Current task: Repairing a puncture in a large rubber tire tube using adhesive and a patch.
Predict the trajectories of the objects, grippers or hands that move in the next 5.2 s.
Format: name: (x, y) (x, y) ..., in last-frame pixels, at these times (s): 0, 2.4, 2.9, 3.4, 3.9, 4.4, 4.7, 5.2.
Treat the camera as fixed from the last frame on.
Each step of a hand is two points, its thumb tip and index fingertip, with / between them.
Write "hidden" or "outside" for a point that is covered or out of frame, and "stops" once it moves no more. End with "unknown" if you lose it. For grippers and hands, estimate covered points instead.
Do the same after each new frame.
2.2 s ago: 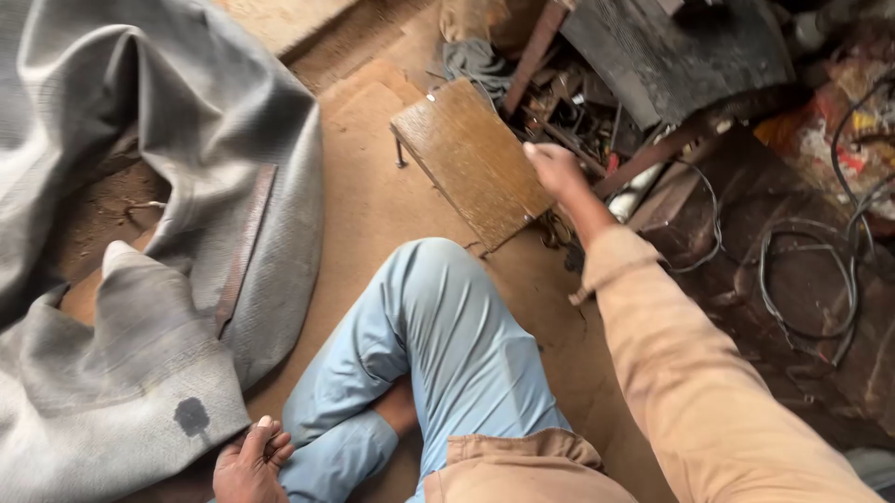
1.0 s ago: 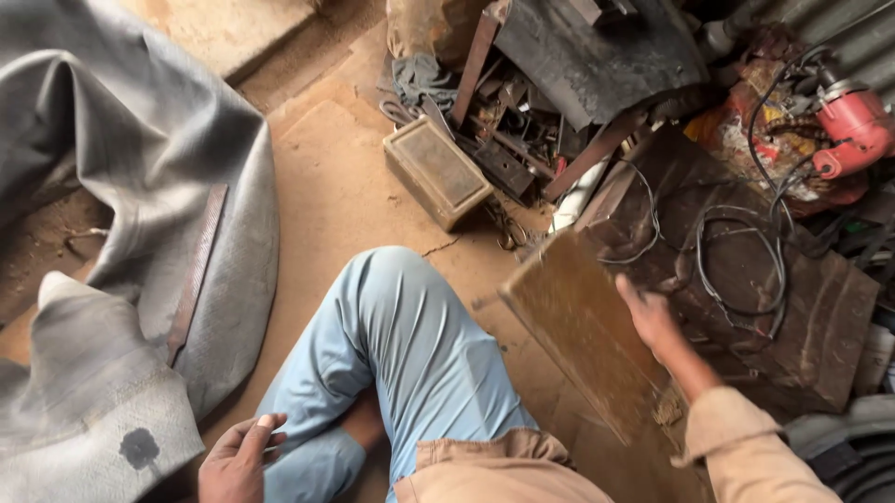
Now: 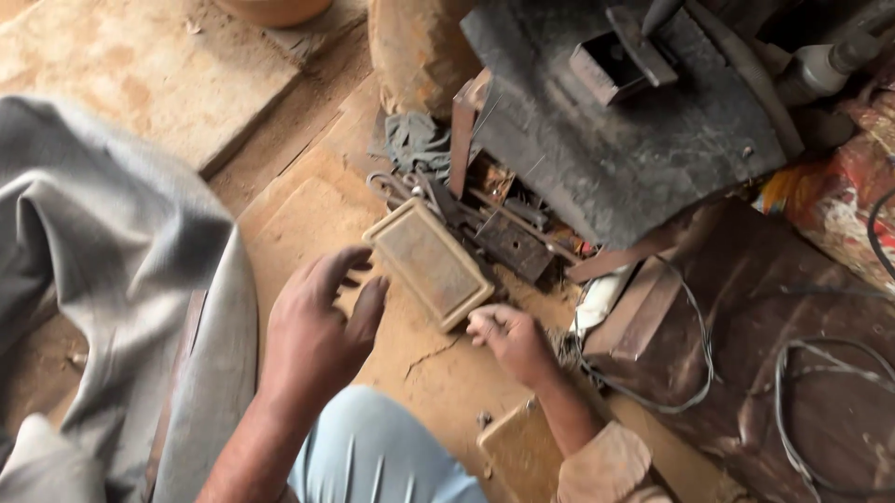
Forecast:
adhesive tin can: hidden hidden hidden (554, 2) (242, 306) (304, 321) stops
round tin lid: hidden hidden hidden hidden (226, 291) (318, 295) stops
plastic box with hinged lid: (428, 263) (428, 263) (428, 263) (428, 263) (428, 263) (428, 263) (439, 261) (412, 285)
left hand: (381, 282)/(365, 254) (448, 42)/(443, 33) outside outside (267, 316)/(201, 288) (227, 430)/(133, 408) (271, 495)/(246, 479) (280, 479)/(264, 465)

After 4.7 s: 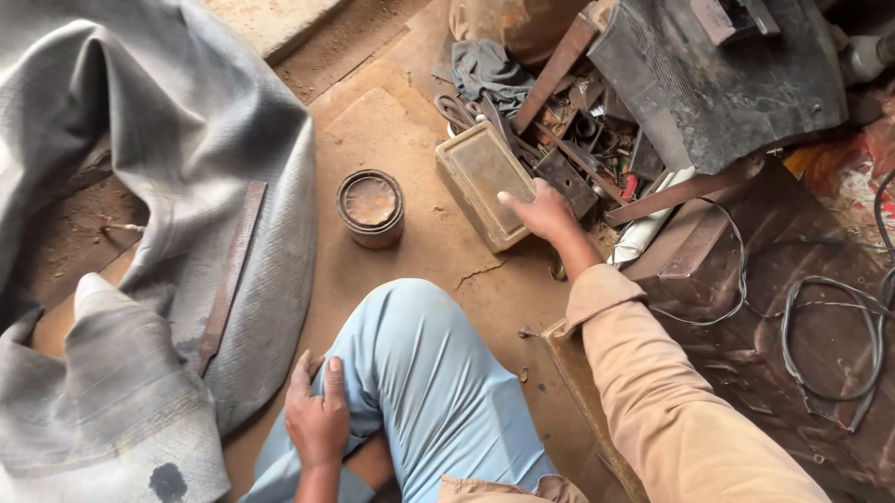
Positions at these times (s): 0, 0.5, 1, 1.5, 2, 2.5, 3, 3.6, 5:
adhesive tin can: (372, 211) (372, 211) (372, 211) (372, 211) (372, 211) (372, 211) (372, 211) (351, 225) (381, 201)
white patch strip: hidden (500, 177) (500, 177) (500, 177) (500, 177) (503, 158) (544, 136) (507, 170) (507, 170)
brass-handled scissors: (561, 241) (561, 241) (561, 241) (586, 251) (580, 178) (579, 156) (577, 124) (444, 216) (449, 228)
left hand: (337, 359)/(307, 350) (345, 348)/(322, 341) (346, 346)/(324, 343) (404, 301)/(379, 283) (490, 270)/(452, 242) (493, 275)/(455, 231) (510, 271)/(495, 229) (402, 229)/(327, 179) (404, 207)/(345, 159)
right hand: (504, 197)/(530, 181) (450, 251)/(454, 233) (560, 172)/(561, 169) (576, 225)/(572, 215) (561, 185)/(573, 186) (505, 179)/(511, 176) (554, 141)/(564, 144) (446, 218)/(459, 200) (446, 216)/(444, 232)

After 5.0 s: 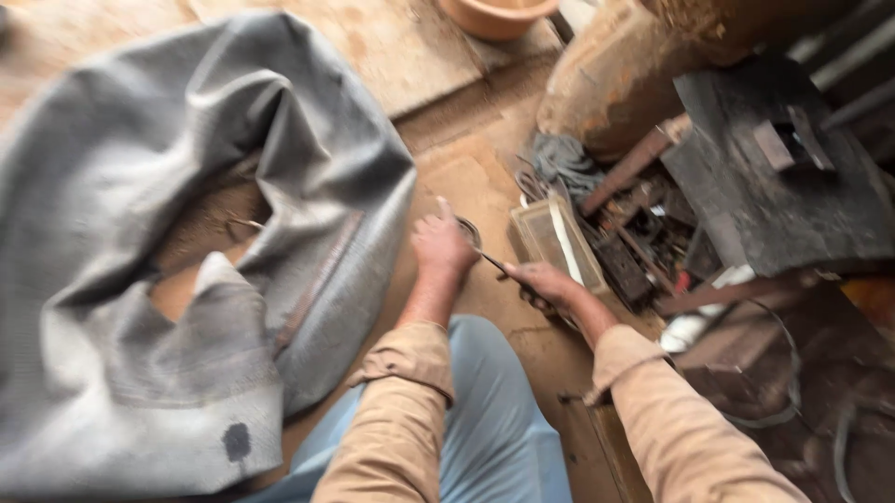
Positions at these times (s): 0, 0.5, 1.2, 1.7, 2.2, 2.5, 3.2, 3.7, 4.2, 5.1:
adhesive tin can: (463, 238) (453, 253) (455, 242) stops
round tin lid: (464, 231) (456, 231) (355, 264) (327, 270) (320, 258) stops
brass-handled scissors: (515, 277) (508, 277) (534, 294) (528, 324) stops
left hand: (474, 249)/(436, 196) (461, 249)/(413, 200) (294, 271)/(334, 248) (289, 262)/(283, 269) (428, 373)/(399, 364) (401, 422)/(360, 388) (381, 415)/(351, 381) (387, 414)/(356, 378) stops
right hand: (508, 267)/(500, 282) (500, 270)/(493, 285) (519, 283)/(520, 285) (518, 315)/(531, 297) (529, 291)/(530, 277) (611, 257)/(610, 254) (705, 230)/(698, 228) (649, 248)/(646, 251) (588, 258)/(595, 261) (637, 283)/(650, 287)

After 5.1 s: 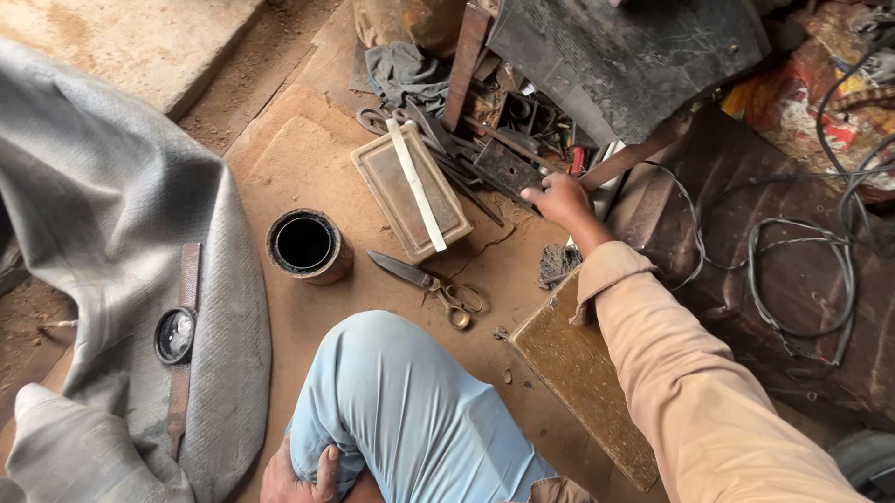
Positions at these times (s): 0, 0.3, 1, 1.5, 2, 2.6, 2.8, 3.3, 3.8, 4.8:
dark-handled brush: hidden hidden (543, 179) (525, 183) (522, 170) (491, 237) (516, 223) (518, 189) (449, 183) (278, 226)
large gray rubber inner tube: (133, 279) (133, 279) (133, 279) (133, 279) (133, 279) (133, 279) (133, 279) (133, 279) (133, 279) outside
rusty metal block with hole: (508, 170) (504, 172) (470, 180) stops
left hand: (335, 448)/(294, 430) (335, 447)/(288, 437) (334, 447)/(287, 438) (335, 451)/(287, 442) (338, 451)/(291, 445) (394, 321)/(331, 268) (434, 271)/(434, 260) (480, 327)/(452, 285) outside outside
right hand: (525, 193)/(540, 189) (511, 209)/(542, 162) (533, 199)/(537, 193) (534, 190)/(542, 187) (564, 184)/(560, 181) (550, 247)/(536, 267) (575, 242)/(559, 257) (571, 213)/(566, 212) (494, 157)/(478, 161) (271, 218)/(276, 210)

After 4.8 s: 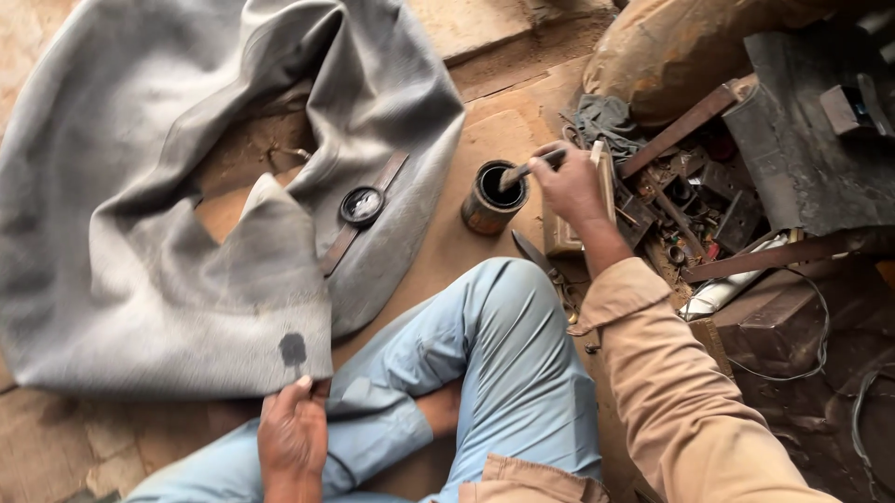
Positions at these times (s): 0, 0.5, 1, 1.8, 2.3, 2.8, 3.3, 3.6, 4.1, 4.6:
dark-handled brush: (531, 166) (526, 163) (532, 168) (569, 169) (570, 177) (560, 180) (502, 154) (373, 296) (334, 332) (310, 351)
large gray rubber inner tube: (231, 203) (254, 174) (254, 176) (224, 198) (224, 198) (209, 205) (218, 231) (236, 235) (229, 249) (227, 258)
left hand: (303, 377)/(296, 364) (296, 372)/(288, 345) (293, 370)/(285, 342) (274, 381)/(277, 349) (274, 381)/(281, 348) (270, 382)/(283, 344) (270, 392)/(283, 353) (260, 385)/(286, 346) (248, 388)/(281, 350) (245, 390)/(279, 352)
right hand: (534, 158)/(538, 155) (521, 167)/(524, 164) (533, 170)/(534, 167) (600, 163)/(596, 163) (579, 176)/(583, 173) (593, 189)/(582, 192) (553, 158)/(533, 168) (403, 278)/(398, 283) (339, 328)/(342, 315) (317, 351)/(314, 338)

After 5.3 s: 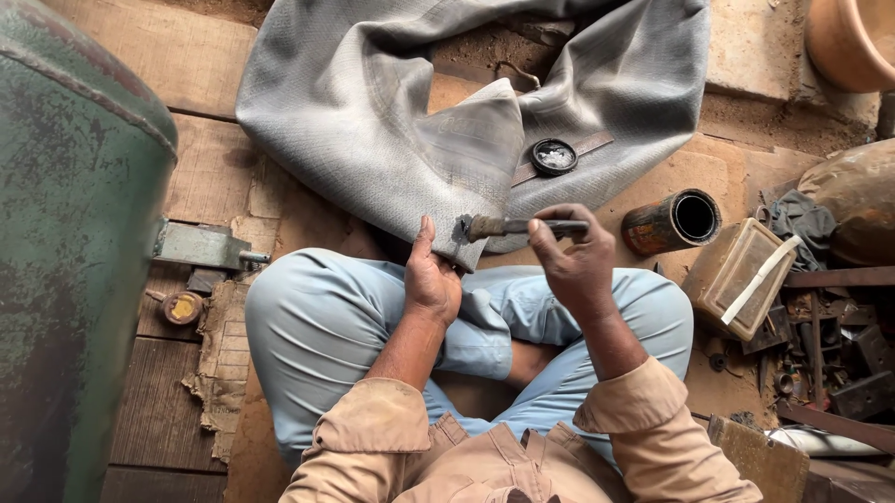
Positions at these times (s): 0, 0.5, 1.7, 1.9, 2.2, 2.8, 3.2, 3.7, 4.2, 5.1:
dark-handled brush: (522, 226) (525, 218) (519, 221) (521, 217) (510, 222) (509, 222) (510, 226) (506, 245) (510, 228) (503, 245)
right hand: (532, 223)/(537, 220) (538, 211)/(541, 209) (524, 219)/(528, 212) (525, 223)/(529, 210) (512, 232)/(512, 217) (511, 230)/(511, 215) (512, 235)/(511, 223) (510, 255)/(510, 241) (515, 238)/(515, 224) (506, 256)/(507, 241)

